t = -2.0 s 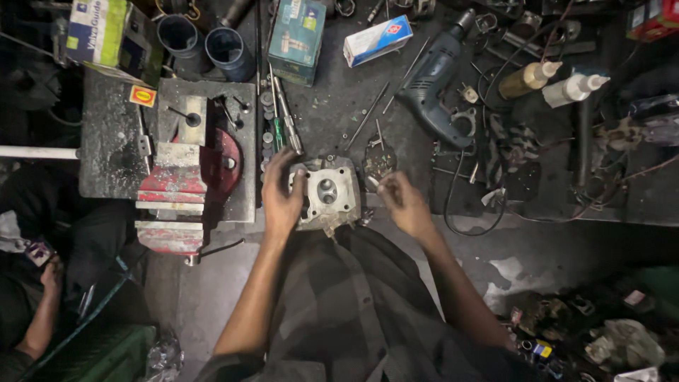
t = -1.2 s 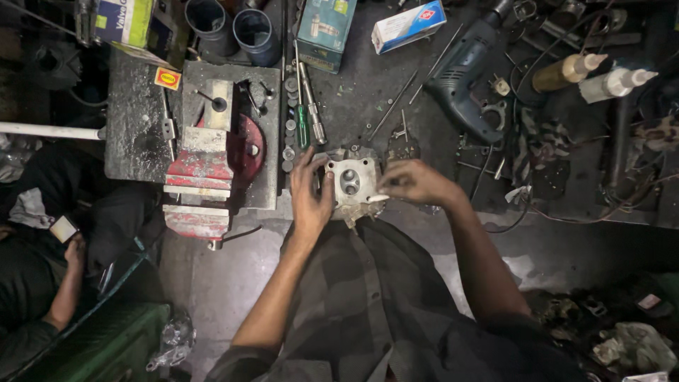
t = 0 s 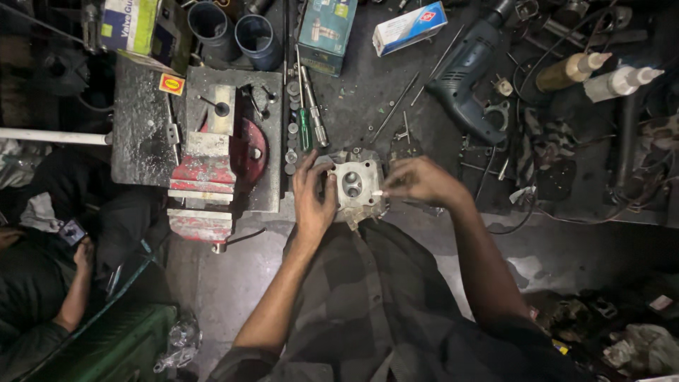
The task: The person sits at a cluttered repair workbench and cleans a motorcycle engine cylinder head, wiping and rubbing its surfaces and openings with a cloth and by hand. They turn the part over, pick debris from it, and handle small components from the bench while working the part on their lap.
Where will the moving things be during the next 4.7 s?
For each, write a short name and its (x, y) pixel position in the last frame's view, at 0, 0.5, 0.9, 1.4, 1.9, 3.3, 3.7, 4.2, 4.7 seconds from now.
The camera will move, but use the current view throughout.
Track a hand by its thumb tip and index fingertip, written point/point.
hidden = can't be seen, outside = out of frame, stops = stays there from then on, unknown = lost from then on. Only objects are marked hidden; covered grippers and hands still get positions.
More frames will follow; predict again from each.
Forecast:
small white abrasive strip: (378, 193) (376, 184) (376, 180) (374, 180) (376, 182) (377, 208) (378, 202) (379, 201) (376, 206)
right hand: (385, 191)/(383, 181) (383, 189)/(383, 180) (382, 177)/(382, 169) (381, 179)/(382, 171) (385, 184)/(382, 175) (383, 210)/(383, 203) (384, 205)/(381, 199) (384, 200)/(383, 194) (383, 210)/(383, 203)

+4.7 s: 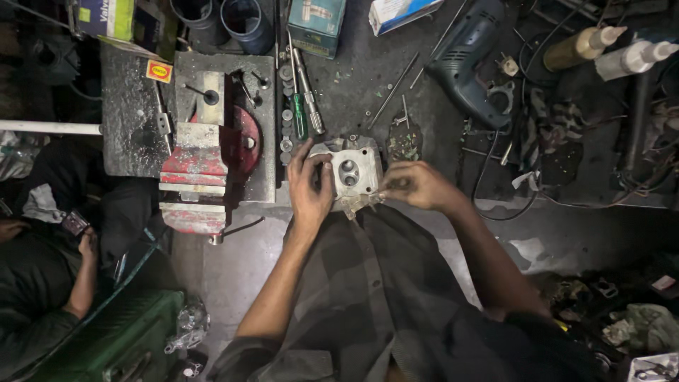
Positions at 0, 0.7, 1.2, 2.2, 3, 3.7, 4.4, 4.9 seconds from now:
small white abrasive strip: (375, 193) (372, 162) (370, 160) (365, 154) (365, 162) (371, 175) (372, 187) (375, 185)
right hand: (382, 197)/(382, 190) (380, 180)/(377, 170) (376, 178)/(374, 168) (368, 173)/(368, 163) (369, 181)/(369, 172) (377, 188)/(375, 177) (378, 191)/(377, 185) (381, 187)/(379, 179)

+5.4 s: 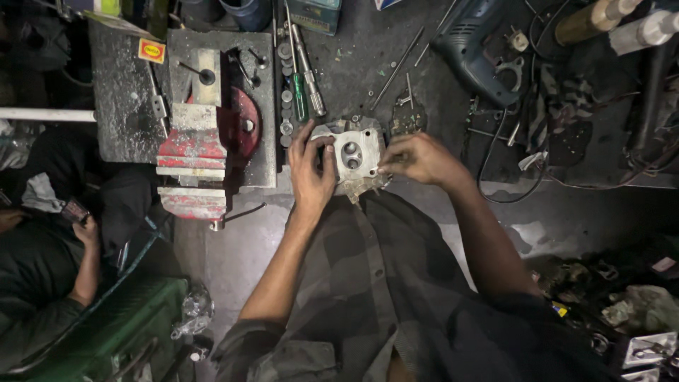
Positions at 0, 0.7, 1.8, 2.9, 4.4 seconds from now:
small white abrasive strip: (375, 169) (376, 145) (366, 153) (344, 159) (354, 167)
left hand: (329, 148)/(329, 140) (330, 151)/(330, 142) (320, 164)/(319, 133) stops
right hand: (381, 172)/(383, 164) (383, 152)/(382, 146) (371, 161)/(367, 148) (350, 163)/(346, 152) (358, 163)/(352, 158)

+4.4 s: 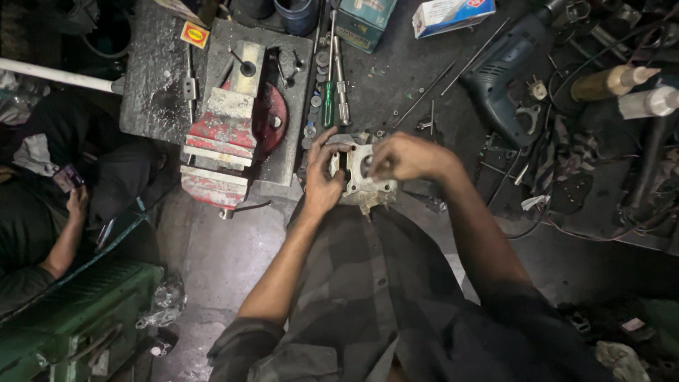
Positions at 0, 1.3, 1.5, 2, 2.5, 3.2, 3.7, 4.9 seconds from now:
small white abrasive strip: (368, 180) (358, 173) (354, 169) (357, 151) (355, 152) (341, 155) (341, 170) (339, 159)
left hand: (335, 173)/(346, 150) (337, 173)/(322, 132) (337, 171)/(325, 131) (337, 173)/(331, 134) (337, 171)/(332, 134) (326, 156)/(324, 136) (314, 152)/(324, 143) (308, 156)/(321, 142)
right hand: (373, 177)/(368, 171) (362, 172)/(363, 164) (361, 165)/(358, 157) (366, 155)/(362, 145) (365, 154)/(362, 145) (350, 162)/(348, 152) (347, 167)/(346, 158) (345, 167)/(343, 156)

